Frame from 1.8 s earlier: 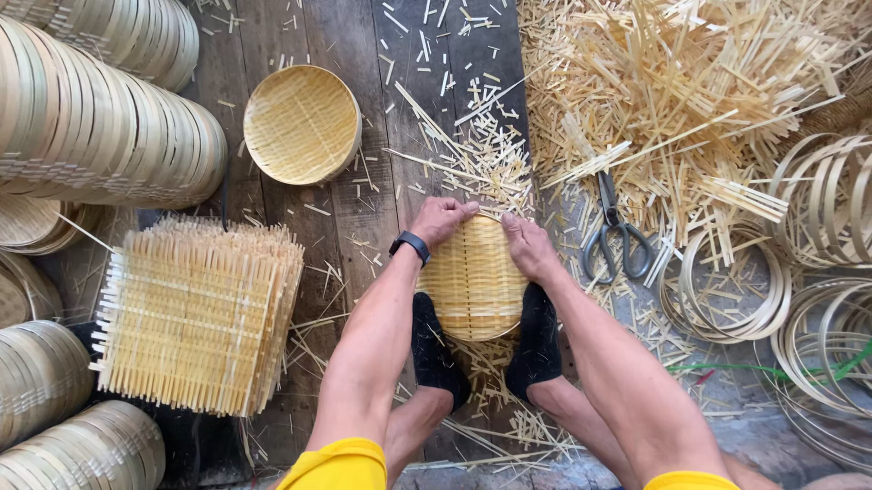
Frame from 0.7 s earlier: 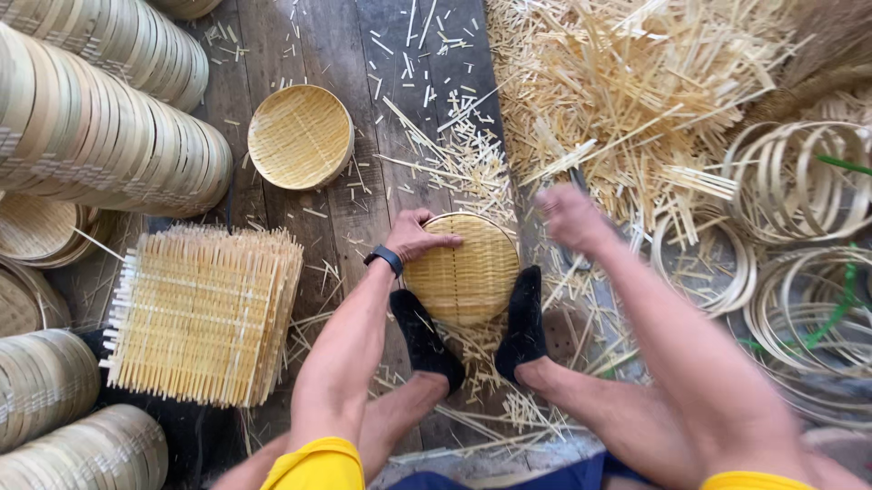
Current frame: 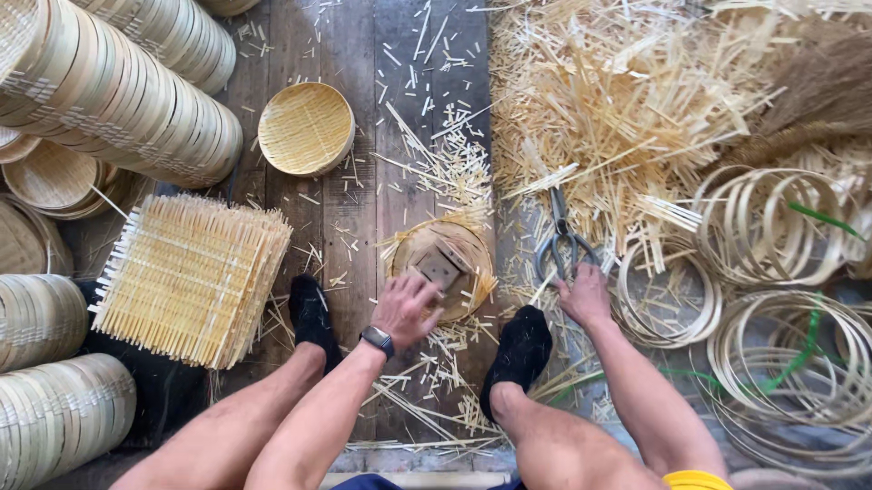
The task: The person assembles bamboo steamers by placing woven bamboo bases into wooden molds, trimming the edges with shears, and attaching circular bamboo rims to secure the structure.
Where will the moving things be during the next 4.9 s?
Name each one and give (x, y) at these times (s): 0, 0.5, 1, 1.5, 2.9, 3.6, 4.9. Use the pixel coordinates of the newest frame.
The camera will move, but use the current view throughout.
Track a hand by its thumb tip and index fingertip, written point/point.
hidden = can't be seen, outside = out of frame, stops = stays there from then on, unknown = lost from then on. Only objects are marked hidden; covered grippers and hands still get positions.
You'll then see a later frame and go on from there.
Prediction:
round woven bamboo tray: (440, 271) (445, 249) (450, 269) (454, 269) (452, 271) stops
round wooden mold: (441, 268) (445, 249) (451, 268) (455, 268) (454, 269) (449, 275) (450, 275)
metal shears: (561, 231) (559, 260) (536, 273) (523, 250) (517, 244) (508, 247) (494, 239)
left hand: (437, 313)/(439, 286) (460, 281)/(453, 236) (478, 289)/(426, 240) (468, 295)/(441, 235) (451, 291)/(458, 236) (437, 296)/(472, 259) (459, 305)/(472, 268)
right hand: (557, 282)/(577, 268) (555, 303)/(562, 297) (538, 296)/(563, 287) (549, 262)/(561, 260) (540, 256)/(554, 253) (531, 257)/(543, 252) (513, 258)/(534, 250)

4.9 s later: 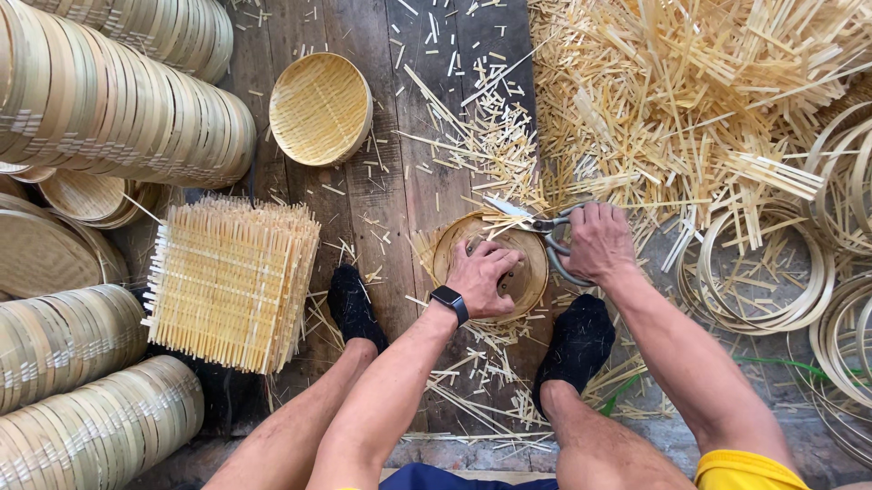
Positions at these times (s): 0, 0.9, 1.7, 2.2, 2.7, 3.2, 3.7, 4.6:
round woven bamboo tray: (490, 267) (491, 268) (487, 269) (485, 272) (484, 275) (488, 275) (484, 277) (502, 283)
round wooden mold: (493, 267) (492, 267) (489, 267) (488, 272) (486, 275) (490, 275) (486, 277) (500, 287)
metal shears: (544, 226) (567, 231) (563, 238) (563, 238) (553, 235) (543, 231) (621, 179) (627, 202)
left hand: (505, 301)/(519, 257) (513, 292)/(502, 232) (518, 279)/(483, 235) (512, 298)/(499, 245) (505, 313)/(507, 260) (506, 319)/(517, 268) (504, 303)/(514, 273) (491, 232)/(483, 229)
right hand: (565, 240)/(591, 227) (583, 238)/(611, 230) (590, 238)/(606, 235) (596, 246)/(608, 233) (591, 235)/(602, 234) (564, 249)/(591, 225) (614, 209)/(653, 215) (544, 253)/(549, 253)

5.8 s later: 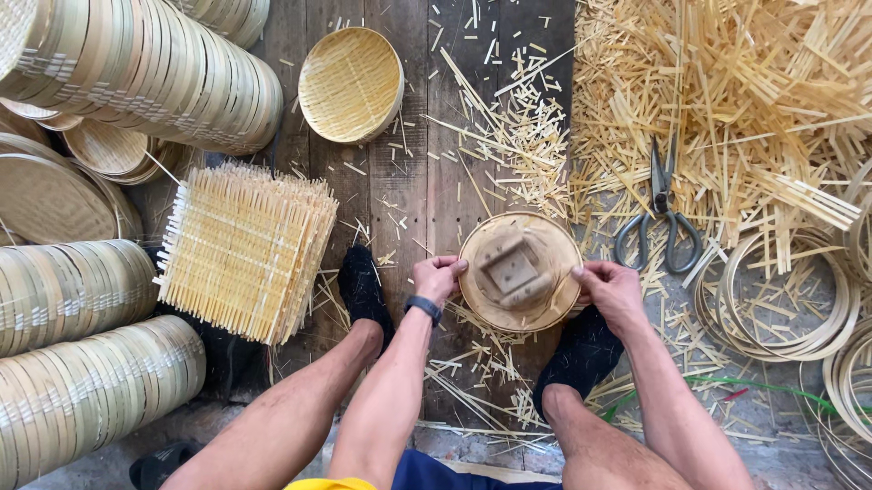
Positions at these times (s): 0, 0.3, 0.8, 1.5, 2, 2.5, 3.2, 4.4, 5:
round woven bamboo tray: (519, 272) (516, 242) (514, 243) (529, 231) (542, 219) (452, 221) (459, 227) (509, 257) (511, 214)
round wooden mold: (516, 269) (513, 240) (513, 242) (546, 243) (550, 238) (577, 253) (551, 271) hidden (514, 261)
left hand: (463, 261)/(460, 258) (487, 286)/(496, 282) (489, 287)/(494, 286) (504, 258)/(488, 217) (517, 224)/(516, 205) (394, 197)/(403, 192) (390, 185)/(408, 190) (442, 239)/(432, 219) (478, 276)/(493, 263)
right hand: (573, 271)/(574, 268) (561, 278)/(557, 278) (553, 277)/(552, 284) (531, 267)/(585, 232) (531, 265)/(579, 235) (592, 287)/(588, 246) (578, 289)/(584, 265) (564, 292)/(571, 283) (580, 305)/(578, 304)

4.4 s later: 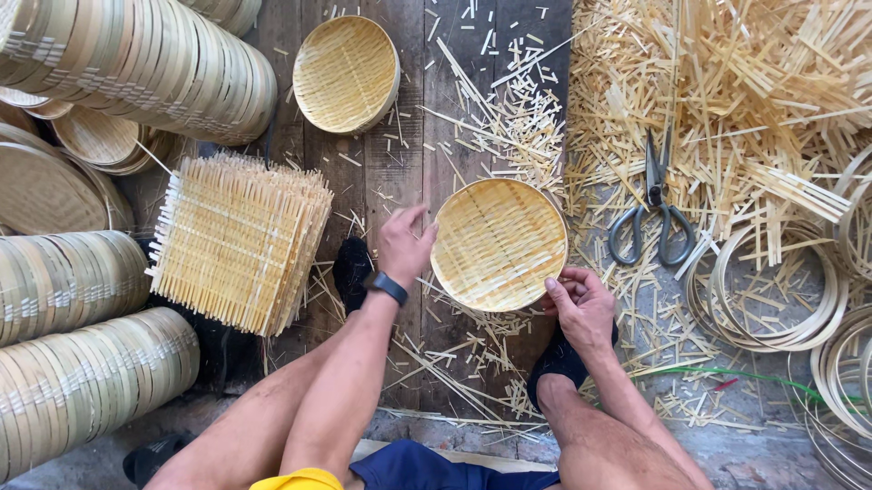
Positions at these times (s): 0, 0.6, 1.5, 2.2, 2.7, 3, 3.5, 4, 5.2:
round woven bamboo tray: (499, 245) (501, 203) (342, 61) (339, 60) (338, 71) stops
square woven bamboo mat: (234, 246) (234, 246) (234, 246) (234, 246) (245, 248) (242, 248) (186, 222) (281, 229) (445, 167)
left hand: (434, 228)/(424, 207) (469, 265)/(484, 252) (355, 120)/(363, 115) (353, 130)/(353, 108) (301, 269)/(233, 226) (277, 268)/(252, 241) (170, 227)/(170, 208) (327, 288)/(282, 243) (401, 283)/(423, 272)
right hand: (553, 280)/(560, 272) (569, 295)/(567, 295) (561, 296)/(565, 293) (559, 296)/(564, 294) (562, 293)/(565, 293) (564, 293)/(567, 291) (565, 292)/(569, 289) (567, 291)/(571, 289) (591, 276)/(575, 273)

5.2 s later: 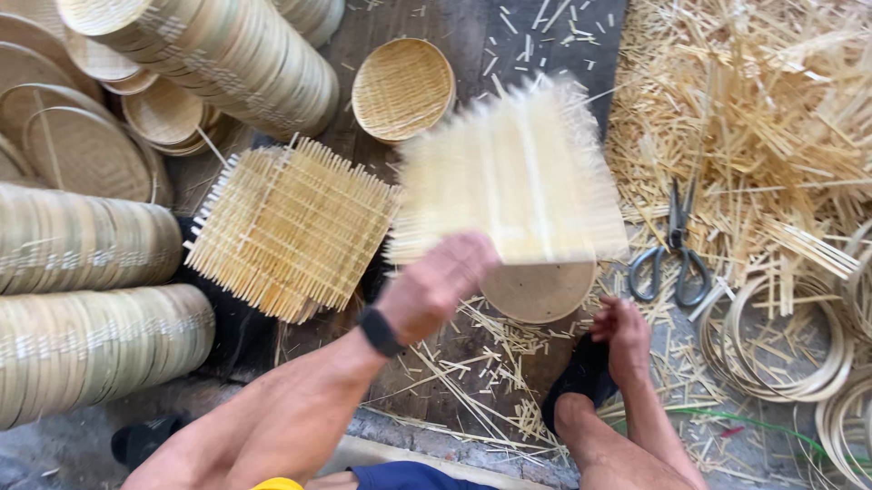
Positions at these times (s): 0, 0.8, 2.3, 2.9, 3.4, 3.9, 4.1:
square woven bamboo mat: (507, 180) (543, 262) (542, 264) stops
left hand: (464, 267)/(490, 256) (483, 258)/(475, 248) (486, 252)/(467, 231) (529, 317)/(523, 323) (519, 316)/(518, 314) stops
right hand: (618, 302)/(601, 300) (598, 286)/(607, 276) (594, 284)/(599, 282) (596, 284)/(601, 280) (596, 283)/(603, 280) (609, 285)/(627, 278) (720, 329)/(784, 331)

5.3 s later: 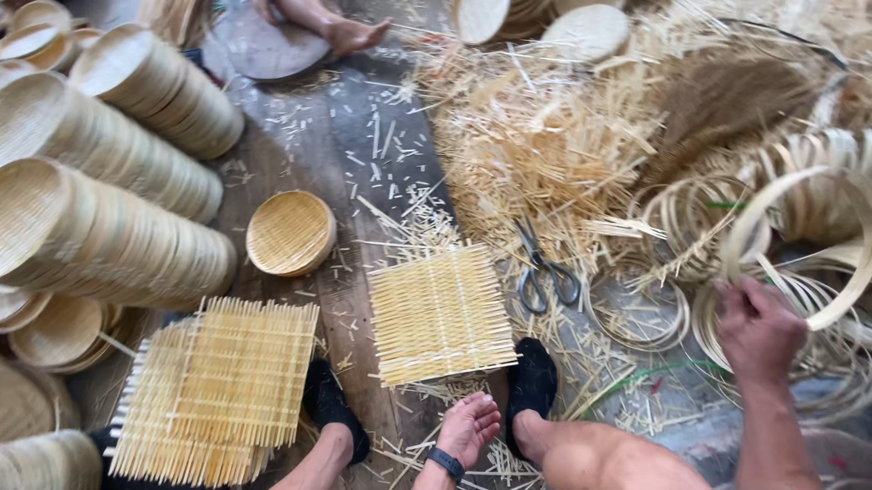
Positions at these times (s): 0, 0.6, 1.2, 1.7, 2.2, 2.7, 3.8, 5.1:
bamboo rim hoop: (804, 248) (740, 268) (759, 291) (756, 309) (770, 292) (696, 242) (477, 305) (496, 398)
left hand: (485, 399)/(481, 394) (489, 404)/(489, 402) (495, 405)/(494, 403) (497, 404)/(496, 406) (507, 406)/(503, 405) (568, 355)/(557, 340) (392, 310)/(407, 307) (389, 269)/(412, 325)
right hand: (726, 288)/(733, 284) (684, 308)/(686, 305) (718, 304)/(724, 302) (699, 319)/(696, 310) (737, 300)/(730, 294) (682, 302)/(677, 286) (543, 242)/(534, 227) (432, 317)/(426, 305)

